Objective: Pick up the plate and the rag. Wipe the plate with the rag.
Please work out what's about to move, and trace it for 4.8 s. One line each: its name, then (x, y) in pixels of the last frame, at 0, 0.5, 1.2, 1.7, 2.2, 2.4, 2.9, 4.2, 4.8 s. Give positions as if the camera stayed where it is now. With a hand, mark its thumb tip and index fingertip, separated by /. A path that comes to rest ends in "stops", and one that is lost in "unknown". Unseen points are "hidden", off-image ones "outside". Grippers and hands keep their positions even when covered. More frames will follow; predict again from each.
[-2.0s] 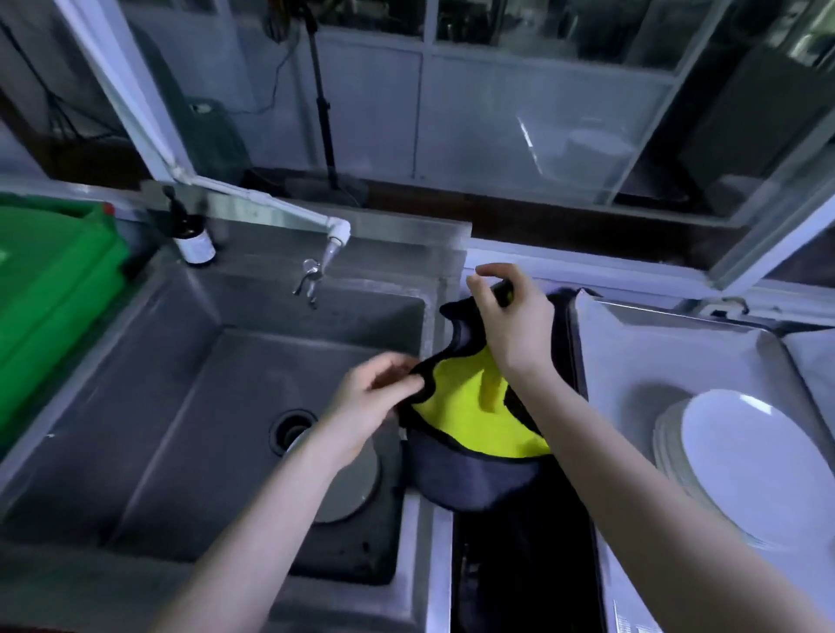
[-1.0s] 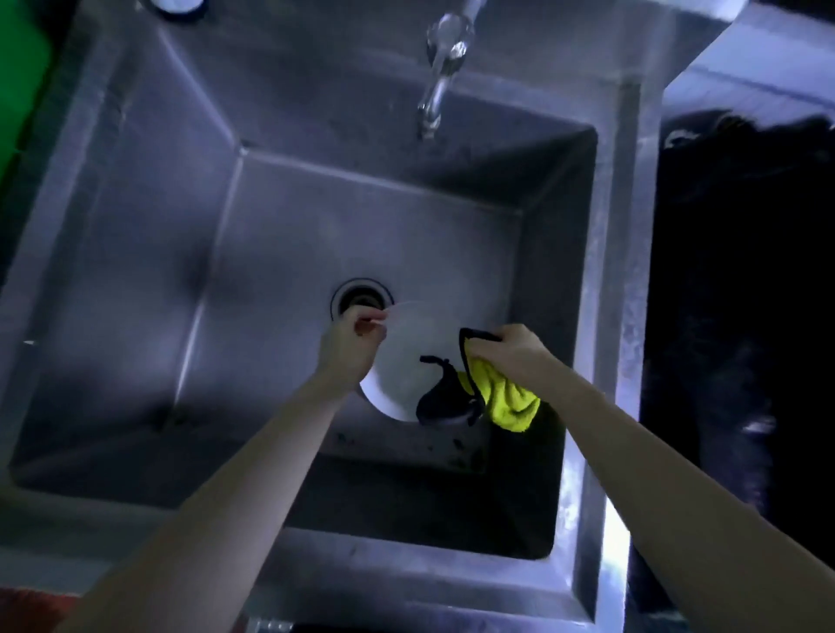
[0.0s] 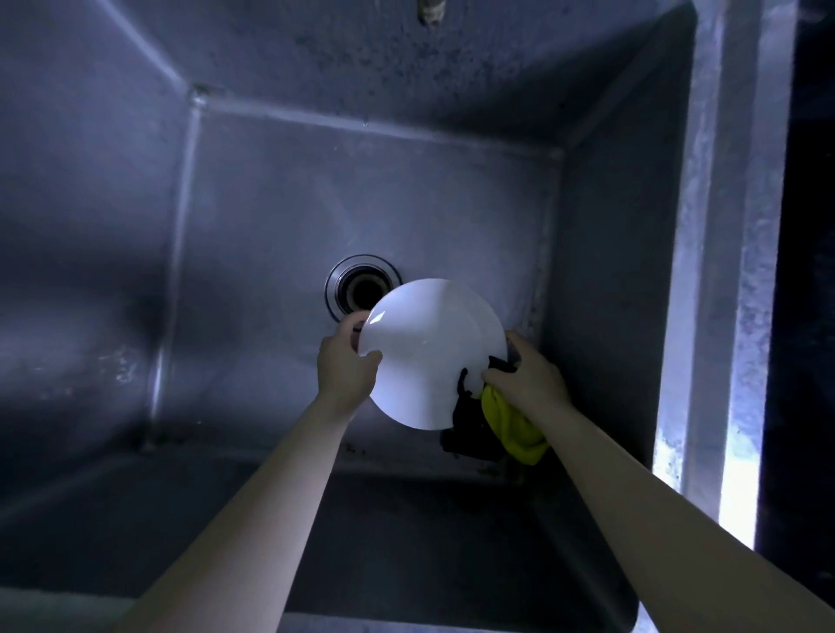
yellow and dark gray rag: (496, 418) (506, 415) (684, 473) hidden hidden hidden hidden hidden hidden
round white plate: (433, 354) (426, 332) (406, 278) (512, 253) hidden hidden hidden hidden hidden
left hand: (373, 361)/(379, 321) (352, 332)/(351, 275) (261, 271)/(221, 184) unknown
right hand: (484, 368)/(487, 336) (493, 355)/(495, 320) (674, 314)/(697, 393) unknown

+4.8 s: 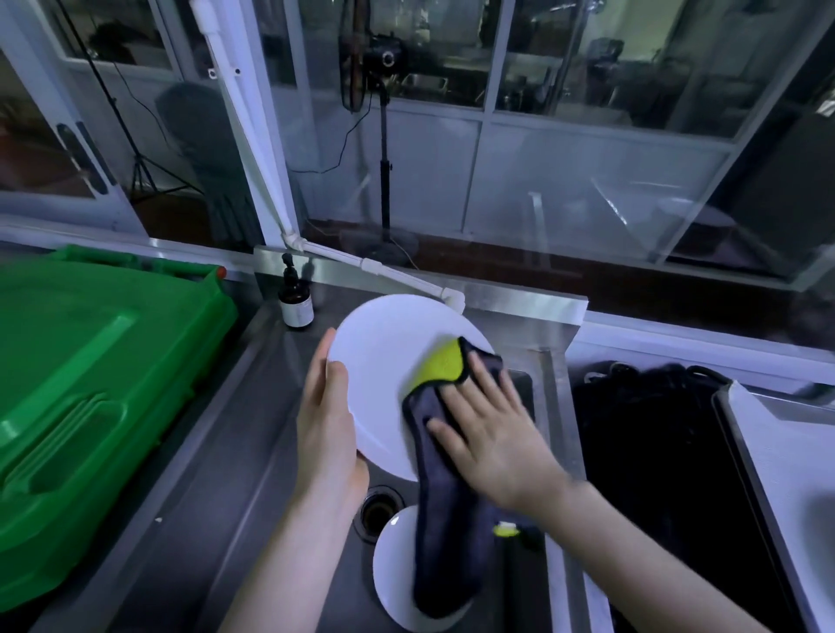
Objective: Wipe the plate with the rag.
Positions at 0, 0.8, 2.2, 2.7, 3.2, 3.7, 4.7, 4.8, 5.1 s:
yellow and dark gray rag: (451, 457) (428, 443) (485, 420) (474, 471) (481, 443) (489, 452) (467, 451) (459, 452) (473, 456)
round white plate: (412, 388) (403, 378) (413, 425) (426, 425) (426, 415) (423, 444) (420, 395) (424, 393) (422, 424)
left hand: (338, 360)/(338, 324) (327, 356)/(331, 319) (345, 349)/(364, 324) (377, 338)/(398, 317) (371, 397)/(340, 359) (390, 376)/(402, 323) (346, 364)/(322, 329) (367, 372)/(332, 337) (373, 370)/(375, 322)
right hand: (436, 420)/(442, 391) (419, 447)/(422, 413) (445, 341)/(456, 335) (491, 362)/(499, 366) (503, 364)/(519, 333) (467, 358)/(456, 318) (490, 359)/(508, 318) (494, 379)/(521, 344) (477, 361)/(483, 312)

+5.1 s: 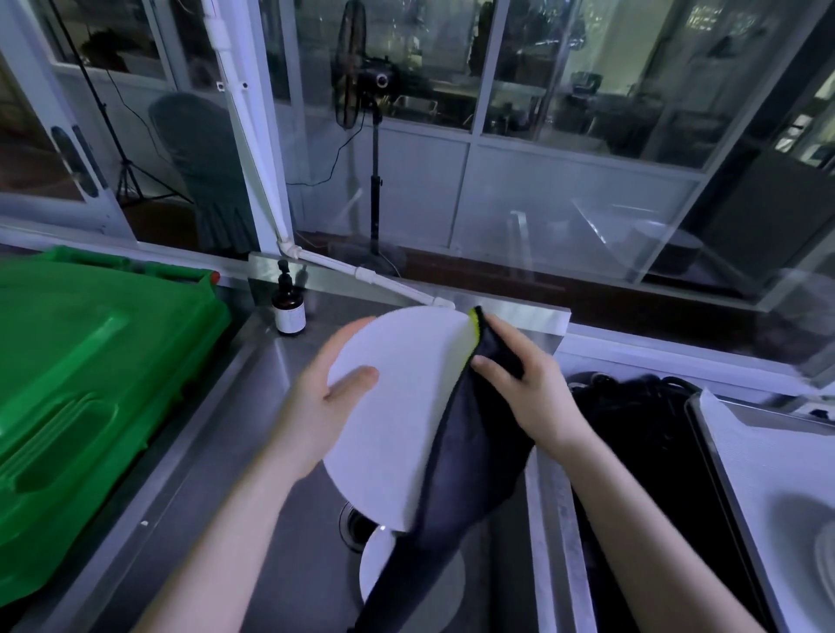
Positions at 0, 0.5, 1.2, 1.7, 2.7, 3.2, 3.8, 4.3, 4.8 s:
yellow and dark gray rag: (467, 450) (470, 445) (447, 454) (483, 431) (456, 447) (477, 459) (483, 462) (470, 453) (464, 441)
round white plate: (420, 419) (413, 383) (421, 388) (418, 421) (427, 389) (415, 436) (418, 442) (434, 403) (424, 402)
left hand: (374, 367)/(379, 321) (347, 356)/(333, 314) (357, 379)/(346, 355) (387, 351)/(400, 322) (373, 371)/(346, 330) (383, 334)/(377, 281) (409, 358)/(431, 310) (376, 361)/(373, 319) (349, 353)/(335, 327)
right hand: (472, 361)/(477, 315) (479, 391)/(506, 352) (495, 374)/(504, 346) (459, 341)/(453, 306) (504, 373)/(511, 350) (473, 357)/(467, 324) (467, 360)/(459, 330) (499, 360)/(498, 332) (482, 366)/(480, 331)

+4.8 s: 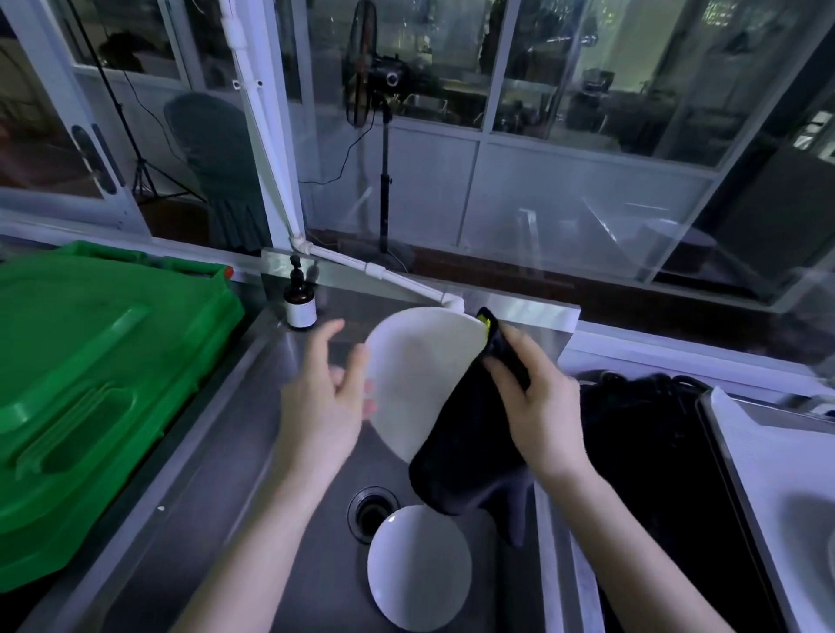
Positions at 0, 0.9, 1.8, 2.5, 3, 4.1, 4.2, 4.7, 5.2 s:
yellow and dark gray rag: (472, 431) (420, 438) (440, 449) (438, 430) (430, 479) (460, 406) (465, 411) (441, 412) (434, 474)
round white plate: (433, 392) (421, 392) (412, 380) (429, 384) (394, 365) (427, 406) (426, 404) (415, 382) (404, 375)
left hand: (360, 343)/(347, 318) (386, 356)/(377, 344) (354, 348)/(348, 307) (394, 369)/(382, 306) (322, 335)/(307, 293) (379, 362)/(374, 307) (381, 354)/(367, 302) (366, 341)/(355, 298) (351, 338)/(337, 299)
right hand: (490, 357)/(489, 323) (413, 400)/(405, 357) (461, 368)/(465, 321) (404, 371)/(388, 325) (471, 422)/(475, 373) (413, 362)/(391, 321) (440, 333)/(425, 297) (422, 407)/(406, 363) (450, 433)/(439, 390)

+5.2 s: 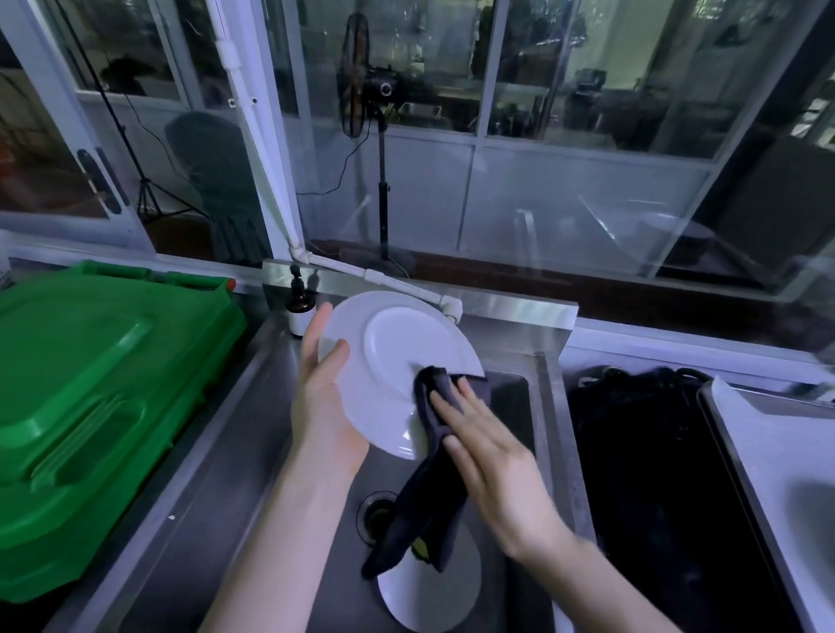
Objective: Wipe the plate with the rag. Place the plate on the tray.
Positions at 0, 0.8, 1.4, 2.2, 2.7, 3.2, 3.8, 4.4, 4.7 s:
yellow and dark gray rag: (433, 470) (527, 506) (517, 460) outside outside outside outside outside outside
round white plate: (401, 375) (402, 366) (441, 338) (736, 429) outside outside outside outside outside
left hand: (349, 341)/(334, 304) (335, 332)/(322, 306) (363, 290)/(379, 307) (630, 387)/(657, 376) outside outside outside outside outside
right hand: (447, 429)/(435, 388) (501, 416)/(500, 352) (530, 350)/(520, 353) outside outside outside outside outside outside

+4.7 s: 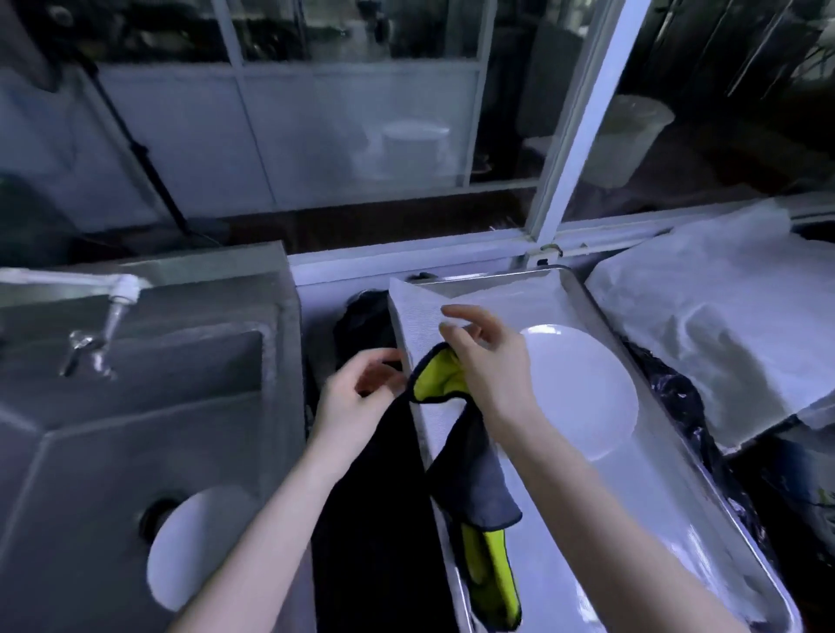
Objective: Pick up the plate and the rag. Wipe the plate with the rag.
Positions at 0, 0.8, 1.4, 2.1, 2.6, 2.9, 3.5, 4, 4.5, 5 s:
yellow and dark gray rag: (470, 476) (90, 411) (139, 511) (213, 576) (215, 578) (211, 580) (182, 558) (114, 506) (129, 436) outside
round white plate: (205, 548) (205, 548) (205, 548) (198, 547) (204, 548) (203, 547) (171, 537) (81, 477) outside outside
left hand: (402, 382)/(405, 357) (73, 448)/(77, 429) (90, 501)/(79, 490) (152, 565)/(148, 545) (138, 584)/(159, 557) (141, 581)/(159, 549) (115, 566)/(119, 538) (13, 502)/(24, 470) outside outside
right hand: (447, 324)/(441, 313) (77, 249)/(57, 244) (135, 492)/(128, 502) (239, 518)/(234, 529) (246, 517)/(243, 528) (245, 521)/(248, 531) (220, 505)/(215, 520) (154, 440)/(146, 443) (132, 375)/(117, 403) outside

